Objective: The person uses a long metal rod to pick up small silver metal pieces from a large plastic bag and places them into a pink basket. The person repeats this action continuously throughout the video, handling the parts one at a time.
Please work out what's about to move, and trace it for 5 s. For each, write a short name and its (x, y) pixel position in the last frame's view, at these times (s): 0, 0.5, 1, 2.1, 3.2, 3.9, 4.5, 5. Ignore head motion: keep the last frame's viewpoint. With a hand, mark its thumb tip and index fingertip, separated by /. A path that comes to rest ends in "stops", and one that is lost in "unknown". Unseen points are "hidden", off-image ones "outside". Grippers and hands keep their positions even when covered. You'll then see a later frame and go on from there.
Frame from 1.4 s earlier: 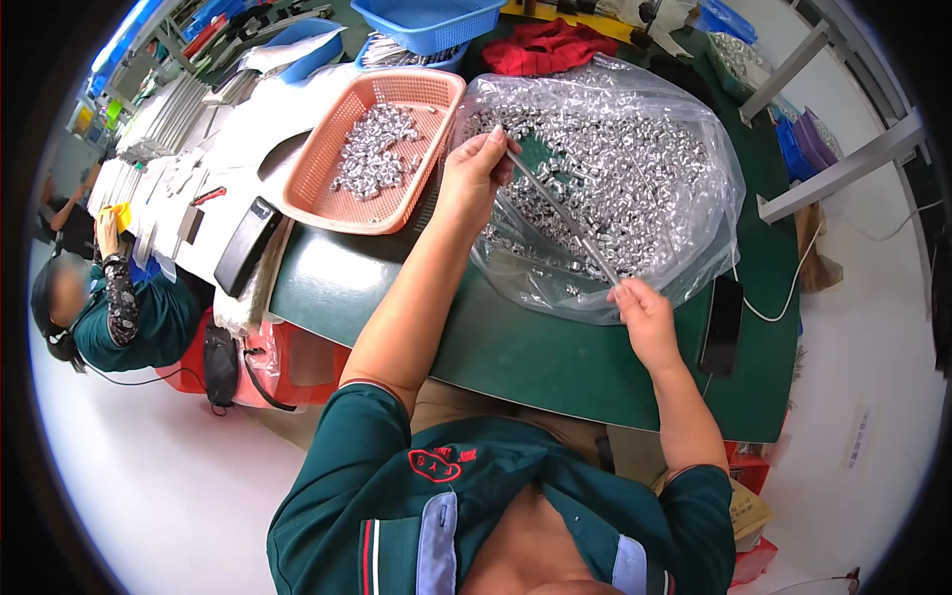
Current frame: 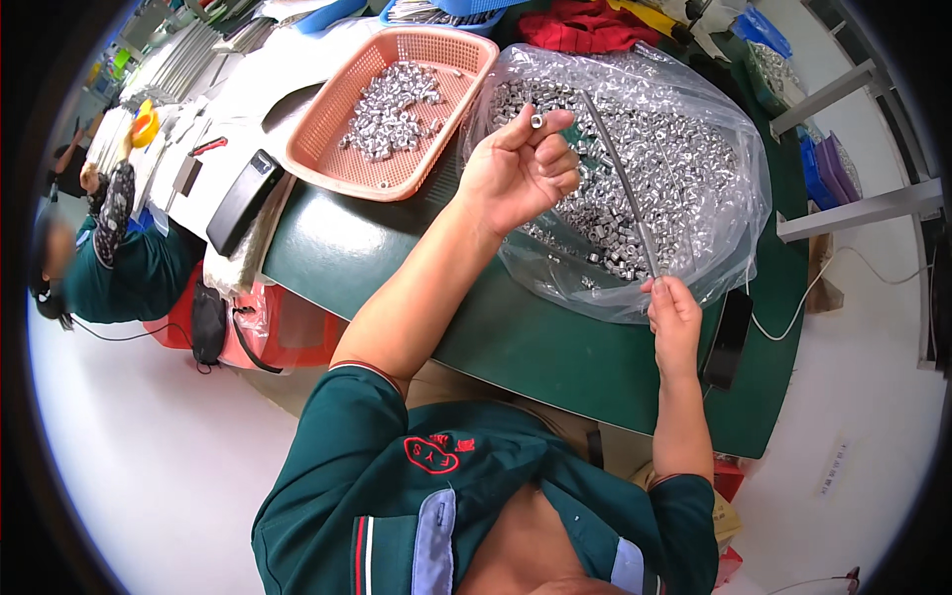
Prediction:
long metal rod: (625, 184) (596, 204) (589, 204) (597, 247) stops
thin dark metal rod: hidden hidden hidden hidden (627, 184) (630, 186) (608, 204) (630, 194)
small silver metal ring: (537, 120) (535, 126) (539, 121) (579, 151) (571, 136) (579, 141) (576, 140) (552, 121)
left hand: (529, 106)/(568, 116) (522, 115)/(563, 123) (519, 106)/(561, 116) (568, 136)/(584, 148) (568, 130)/(577, 138) (574, 140)/(581, 145) (566, 133)/(578, 133) (541, 115)/(560, 119)
right hand: (659, 282)/(644, 289) (648, 284)/(637, 281) (649, 283)/(651, 279) (686, 209)/(695, 212) (706, 254)/(686, 215) (706, 266)/(686, 227) (642, 274)/(627, 262) (666, 265)/(656, 247)

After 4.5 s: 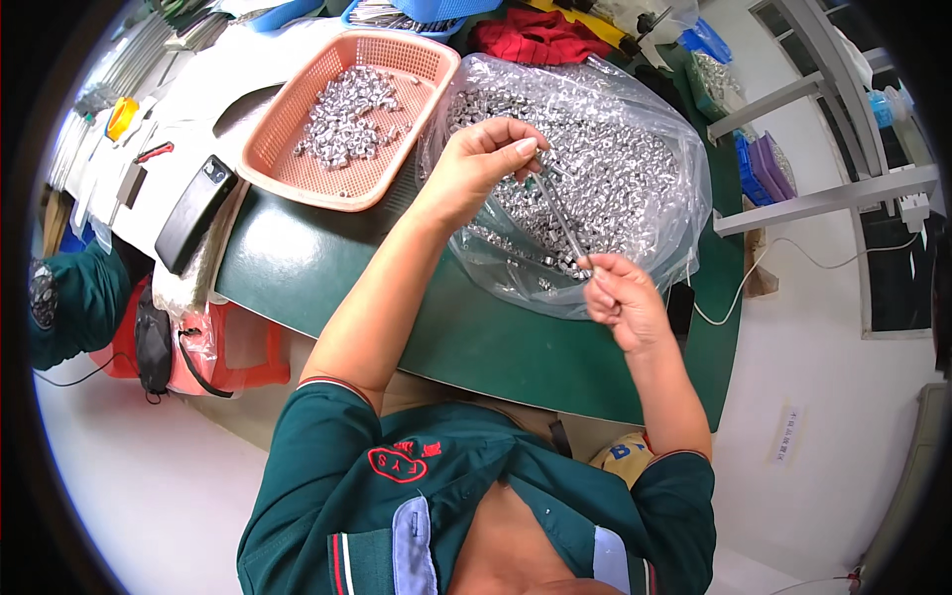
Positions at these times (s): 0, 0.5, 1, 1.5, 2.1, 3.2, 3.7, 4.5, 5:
long metal rod: (573, 245) (573, 245) (573, 245) (573, 245) (573, 245) (568, 234) (564, 208) (544, 205) (556, 193)
thin dark metal rod: (565, 210) (588, 201) (592, 199) (580, 198) (583, 185) (637, 250) stops
small silver metal ring: (540, 152) (518, 133) (521, 143) (531, 151) (523, 141) (521, 145) (490, 129) (482, 132) (571, 230)
left hand: (531, 145)/(541, 145) (508, 126)/(525, 131) (514, 133)/(532, 139) (525, 133)/(539, 145) (520, 138)/(526, 149) (515, 137)/(531, 145) (483, 124)/(494, 131) (482, 120)/(478, 135) (575, 224)/(572, 224)
right hand: (598, 273)/(583, 263) (620, 264)/(610, 248) (638, 269)/(633, 246) (631, 268)/(625, 239) (658, 263)/(637, 225) (592, 298)/(607, 296) (607, 290)/(597, 301) (588, 280)/(588, 275) (586, 279)/(578, 277)

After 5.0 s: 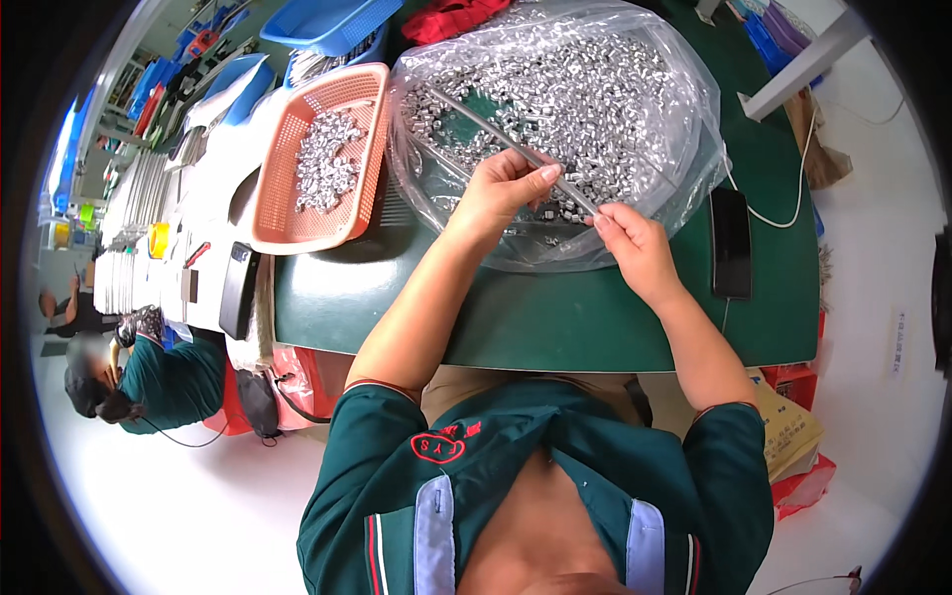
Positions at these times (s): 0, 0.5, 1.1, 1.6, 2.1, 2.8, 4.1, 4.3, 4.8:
long metal rod: (516, 147) (560, 117) (544, 125) (527, 156) (523, 160) (542, 131) (533, 151) (548, 135) (540, 146)
left hand: (553, 169)/(558, 169) (480, 120)/(471, 113) (483, 127)/(482, 112) (421, 105)/(435, 99) (428, 104)/(435, 102) (492, 133)/(485, 121) (440, 94)/(469, 103) (487, 121)/(481, 122) (471, 121)/(470, 117)
right hand: (599, 221)/(593, 221) (621, 202)/(613, 206) (611, 209)/(610, 212) (603, 219)/(604, 220) (601, 221)/(604, 221) (612, 211)/(611, 210) (613, 215)/(608, 215) (617, 208)/(612, 211) (612, 213)/(612, 214)

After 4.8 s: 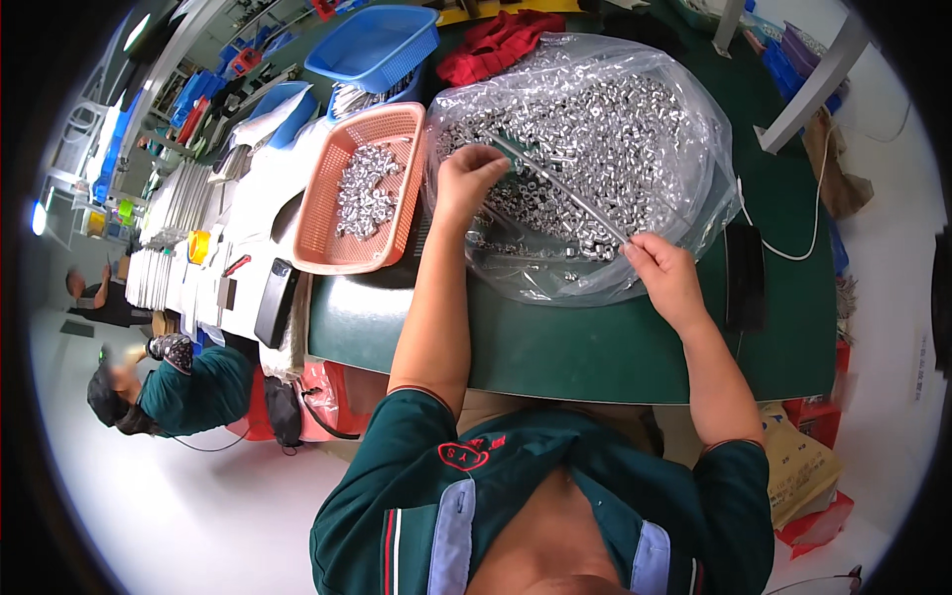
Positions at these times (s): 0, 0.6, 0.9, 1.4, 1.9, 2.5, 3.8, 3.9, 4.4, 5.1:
long metal rod: (562, 186) (554, 197) (553, 193) (568, 170) (558, 186) (557, 196) (556, 190) (556, 192) (583, 163) (554, 184)
small silver metal ring: hidden (478, 147) (504, 160) hidden hidden hidden hidden hidden hidden hidden
left hand: (500, 161)/(500, 157) (467, 146)/(476, 141) (499, 155)/(502, 156) (521, 171)/(515, 159) (473, 141)/(473, 143) (474, 151)/(477, 155) (471, 135)/(483, 136) (470, 138)/(478, 139) (502, 139)/(494, 126) (465, 129)/(467, 129)
right hand: (628, 249)/(630, 250) (627, 254)/(630, 253) (631, 251)/(634, 244) (636, 244)/(637, 243) (630, 250)/(632, 247) (634, 249)/(637, 244) (629, 253)/(632, 249) (633, 251)/(636, 246) (642, 238)/(643, 233) (629, 251)/(630, 246)

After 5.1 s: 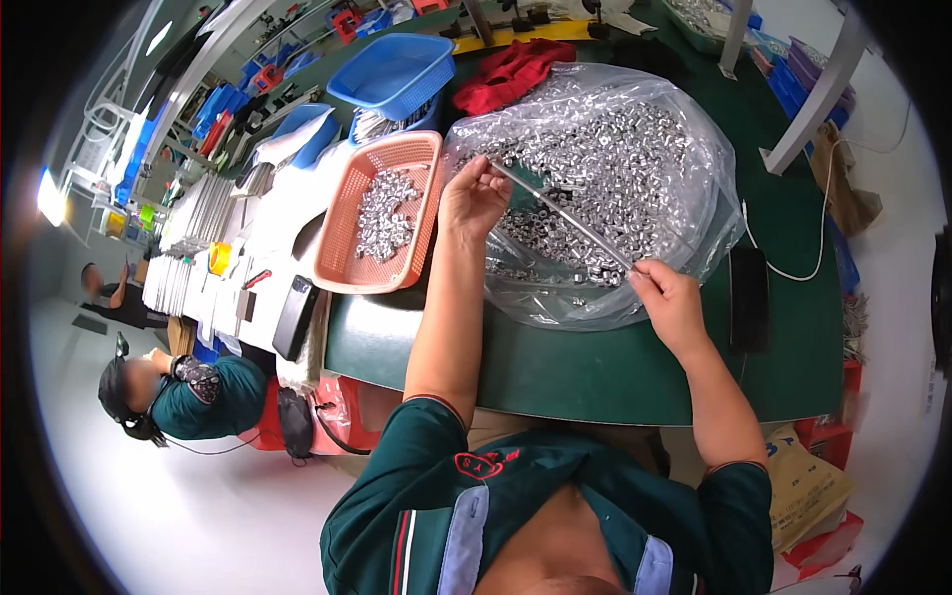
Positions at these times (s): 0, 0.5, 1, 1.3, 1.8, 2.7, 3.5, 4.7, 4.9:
long metal rod: (562, 213) (566, 219) (581, 200) (584, 184) (582, 191) (576, 210) (565, 217) (571, 206) (571, 205)
small silver metal ring: (488, 159) (493, 169) (563, 185) hidden hidden hidden hidden hidden hidden
left hand: (479, 159)/(481, 159) (482, 167)/(482, 166) (567, 200)/(569, 182) (536, 185)/(534, 174) (524, 188)/(523, 183) (483, 159)/(484, 148) (482, 160)/(483, 150) stops

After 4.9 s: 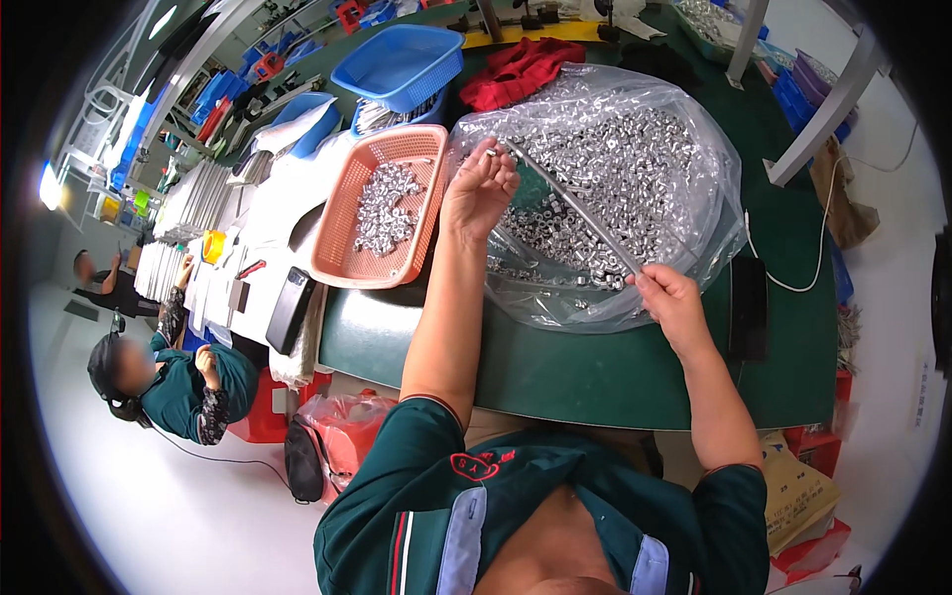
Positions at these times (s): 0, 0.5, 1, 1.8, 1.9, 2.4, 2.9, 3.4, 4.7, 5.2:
long metal rod: (577, 207) (574, 206) (576, 207) (572, 213) (572, 212) (572, 219) (560, 226) (562, 225) (594, 180) (555, 232)
small silver metal ring: (492, 150) (490, 157) (487, 152) (492, 154) (492, 153) (498, 164) (491, 175) (525, 192) hidden hidden
small silver metal ring: hidden hidden hidden hidden hidden hidden hidden hidden (516, 175) (482, 179)
left hand: (481, 157)/(490, 141) (477, 160)/(483, 150) (478, 154)/(485, 151) (478, 155)/(491, 149) (481, 156)/(491, 149) (486, 160)/(490, 158) (483, 163)/(482, 167) (522, 182)/(521, 180) (514, 180)/(516, 172) (473, 183)/(478, 170)
right hand: (638, 277)/(628, 283) (636, 279)/(628, 284) (635, 280)/(628, 284) (633, 282)/(630, 286) (635, 283)/(631, 285) (640, 279)/(641, 275) (633, 291)/(629, 303) (632, 286)/(623, 303) (636, 263)/(628, 272) (625, 291)/(620, 296)

